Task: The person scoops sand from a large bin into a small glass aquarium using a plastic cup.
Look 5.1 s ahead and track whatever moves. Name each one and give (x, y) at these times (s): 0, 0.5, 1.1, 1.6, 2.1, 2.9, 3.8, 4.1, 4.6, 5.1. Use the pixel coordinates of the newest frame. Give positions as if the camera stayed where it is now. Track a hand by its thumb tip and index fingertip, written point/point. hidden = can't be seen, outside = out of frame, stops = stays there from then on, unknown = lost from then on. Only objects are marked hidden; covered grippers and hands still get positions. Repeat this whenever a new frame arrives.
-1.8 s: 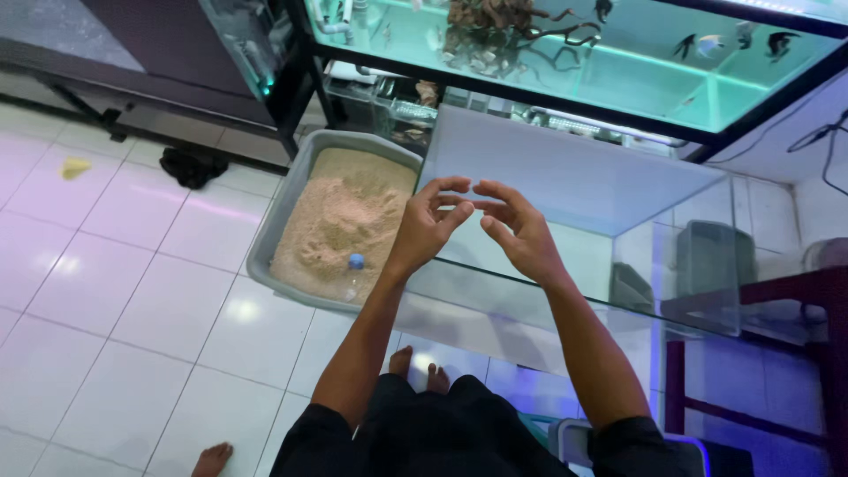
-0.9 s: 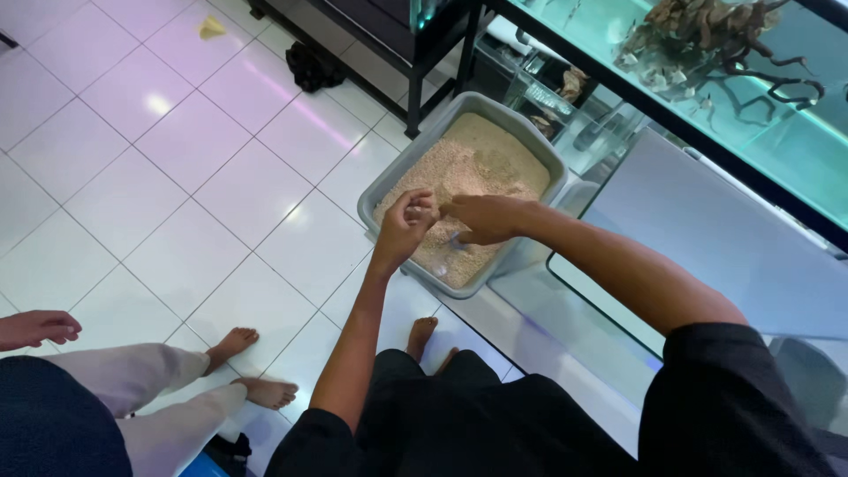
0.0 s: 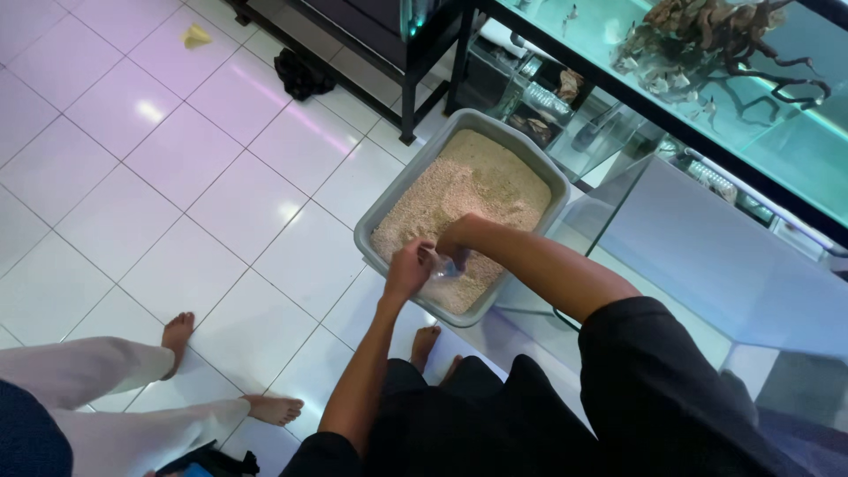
clear plastic scoop cup with blue cap: (445, 269) (445, 223) (470, 214) (482, 219) (479, 223) (473, 225) (469, 229) (468, 228) (467, 231) (479, 220)
left hand: (434, 255)/(435, 246) (434, 215)/(432, 210) (441, 208)/(448, 197) (443, 237)/(448, 197) (450, 242)/(453, 203) (437, 233)/(456, 209) (442, 222)/(460, 207) (432, 239)/(453, 219) (442, 234)/(461, 216) (440, 233)/(455, 217)
right hand: (468, 276)/(455, 260) (451, 234)/(460, 225) (475, 217)/(488, 215) (490, 216)/(507, 215) (483, 225)/(499, 223) (480, 233)/(497, 235) (477, 229)/(484, 239) (474, 234)/(491, 237) (476, 231)/(480, 238) (487, 226)/(507, 231)

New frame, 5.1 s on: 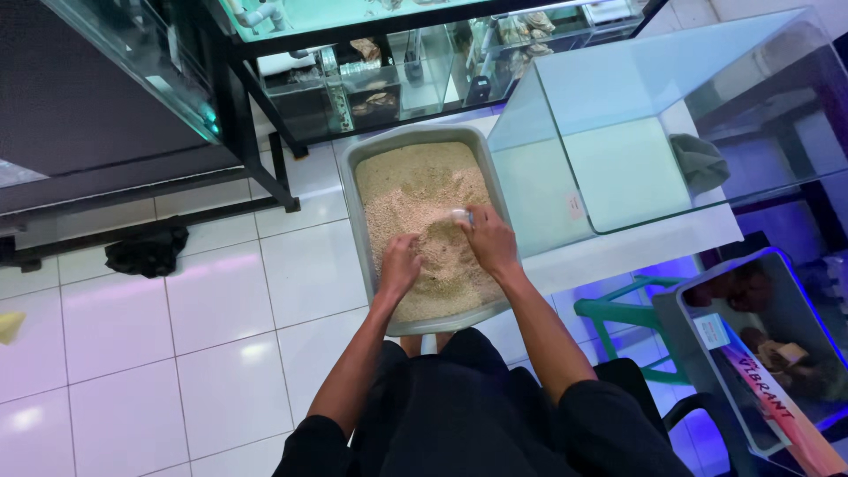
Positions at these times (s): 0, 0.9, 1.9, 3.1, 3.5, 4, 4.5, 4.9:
clear plastic scoop cup with blue cap: (445, 223) (439, 235) (615, 137) (590, 121) (549, 138) (576, 125) (616, 106) (506, 110)
left hand: (423, 259)/(420, 237) (420, 234)/(418, 218) (594, 121)/(589, 110) (586, 107)/(584, 92) (581, 108)/(579, 90) (584, 106)/(581, 90) (607, 87)/(599, 75) (480, 117)/(473, 102)
right hand: (455, 221)/(469, 207) (460, 223)/(456, 230) (656, 119)/(624, 138) (610, 94)/(600, 120) (545, 146)/(539, 143) (553, 147)/(550, 147) (626, 83)/(621, 85) (522, 110)/(510, 92)

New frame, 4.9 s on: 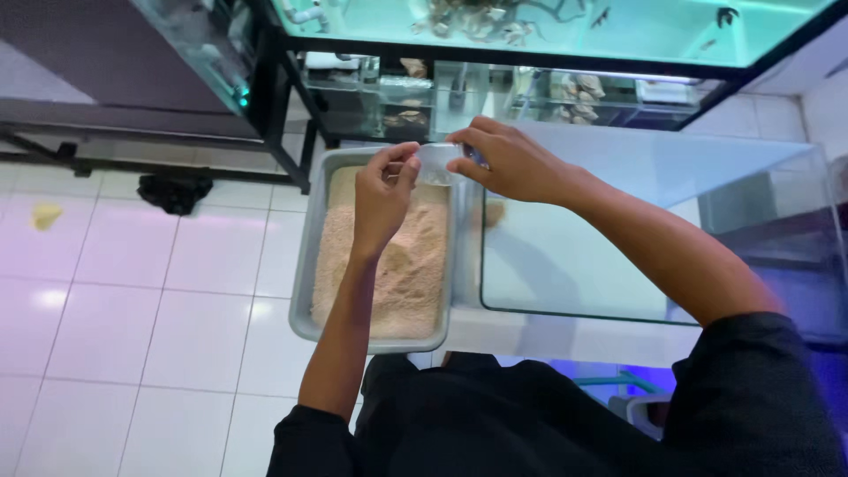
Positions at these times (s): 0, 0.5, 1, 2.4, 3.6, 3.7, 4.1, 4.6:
clear plastic scoop cup with blue cap: (441, 162) (345, 224) (358, 267) (387, 214) (577, 211) (571, 207) (554, 202) (588, 186)
left hand: (414, 161)/(415, 145) (328, 241)/(327, 234) (349, 287)/(333, 268) (357, 210)/(359, 199) (574, 223)/(582, 208) (567, 220)/(571, 203) (551, 212)/(549, 190) (571, 179)/(576, 154)
right hand: (453, 166)/(453, 146) (361, 231)/(361, 211) (365, 271)/(369, 253) (392, 188)/(402, 212) (591, 210)/(593, 198) (584, 212)/(586, 197) (574, 204)/(573, 184) (602, 188)/(599, 170)

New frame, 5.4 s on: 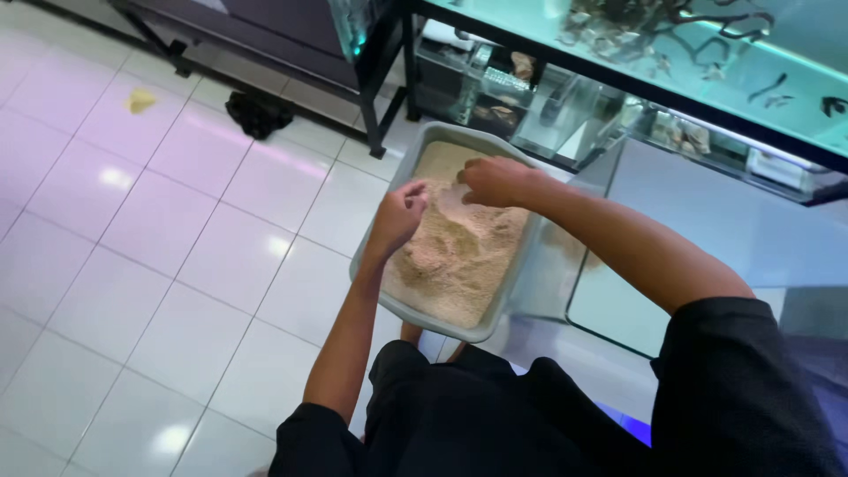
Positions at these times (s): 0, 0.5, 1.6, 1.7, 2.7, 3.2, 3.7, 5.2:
clear plastic scoop cup with blue cap: (452, 199) (438, 216) (432, 228) (435, 222) (668, 222) (657, 239) (652, 223) (456, 210)
left hand: (426, 196)/(426, 182) (423, 260)/(409, 229) (426, 229)/(418, 203) (416, 208)/(417, 194) (664, 204)/(665, 194) (664, 223)/(667, 209) (663, 206)/(674, 183) (423, 255)/(413, 229)
right hand: (463, 203)/(463, 188) (438, 207)/(446, 206) (438, 209)/(436, 219) (444, 199)/(441, 210) (713, 204)/(693, 221) (670, 242)/(677, 229) (661, 237)/(670, 221) (468, 202)/(467, 205)

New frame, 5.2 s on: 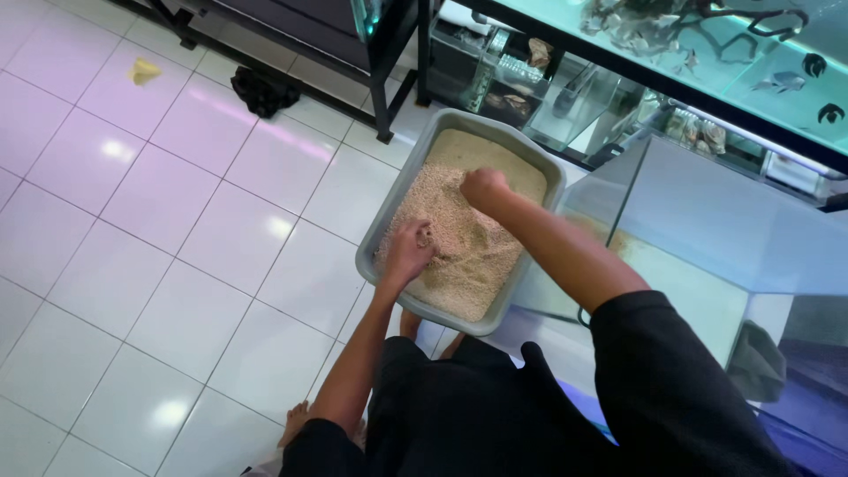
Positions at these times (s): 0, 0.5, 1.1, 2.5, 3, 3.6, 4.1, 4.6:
clear plastic scoop cup with blue cap: (472, 204) (453, 238) (451, 235) (673, 252) (686, 239) (647, 188) (473, 162) (457, 172)
left hand: (440, 250)/(430, 223) (445, 268)/(439, 234) (455, 257)/(445, 221) (681, 242)/(697, 226) (696, 245)/(719, 214) (624, 175)/(634, 151) (448, 168)/(449, 153) (417, 199)/(416, 188)
right hand: (484, 196)/(483, 200) (467, 242)/(472, 227) (472, 227)/(475, 230) (695, 257)/(696, 246) (700, 260)/(714, 248) (660, 195)/(670, 180) (484, 176)/(495, 157) (459, 176)/(464, 155)

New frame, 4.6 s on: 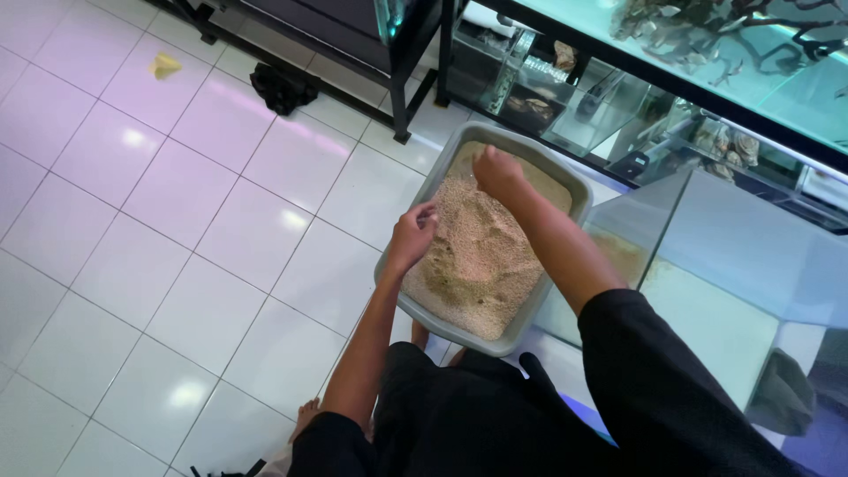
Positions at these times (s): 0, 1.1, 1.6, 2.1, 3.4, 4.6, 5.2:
clear plastic scoop cup with blue cap: (478, 183) (470, 222) (520, 208) (705, 254) (829, 319) (476, 272) (475, 278)
left hand: (438, 216)/(437, 203) (451, 222)/(451, 208) (493, 185)/(503, 175) (677, 223)/(692, 209) (767, 290)/(788, 259) (453, 294)/(465, 265) (462, 270)/(473, 252)
right hand: (480, 188)/(485, 166) (479, 227)/(477, 231) (557, 202)/(533, 215) (766, 272)/(723, 254) (842, 335)/outside (476, 273)/(483, 258) (488, 275)/(483, 270)

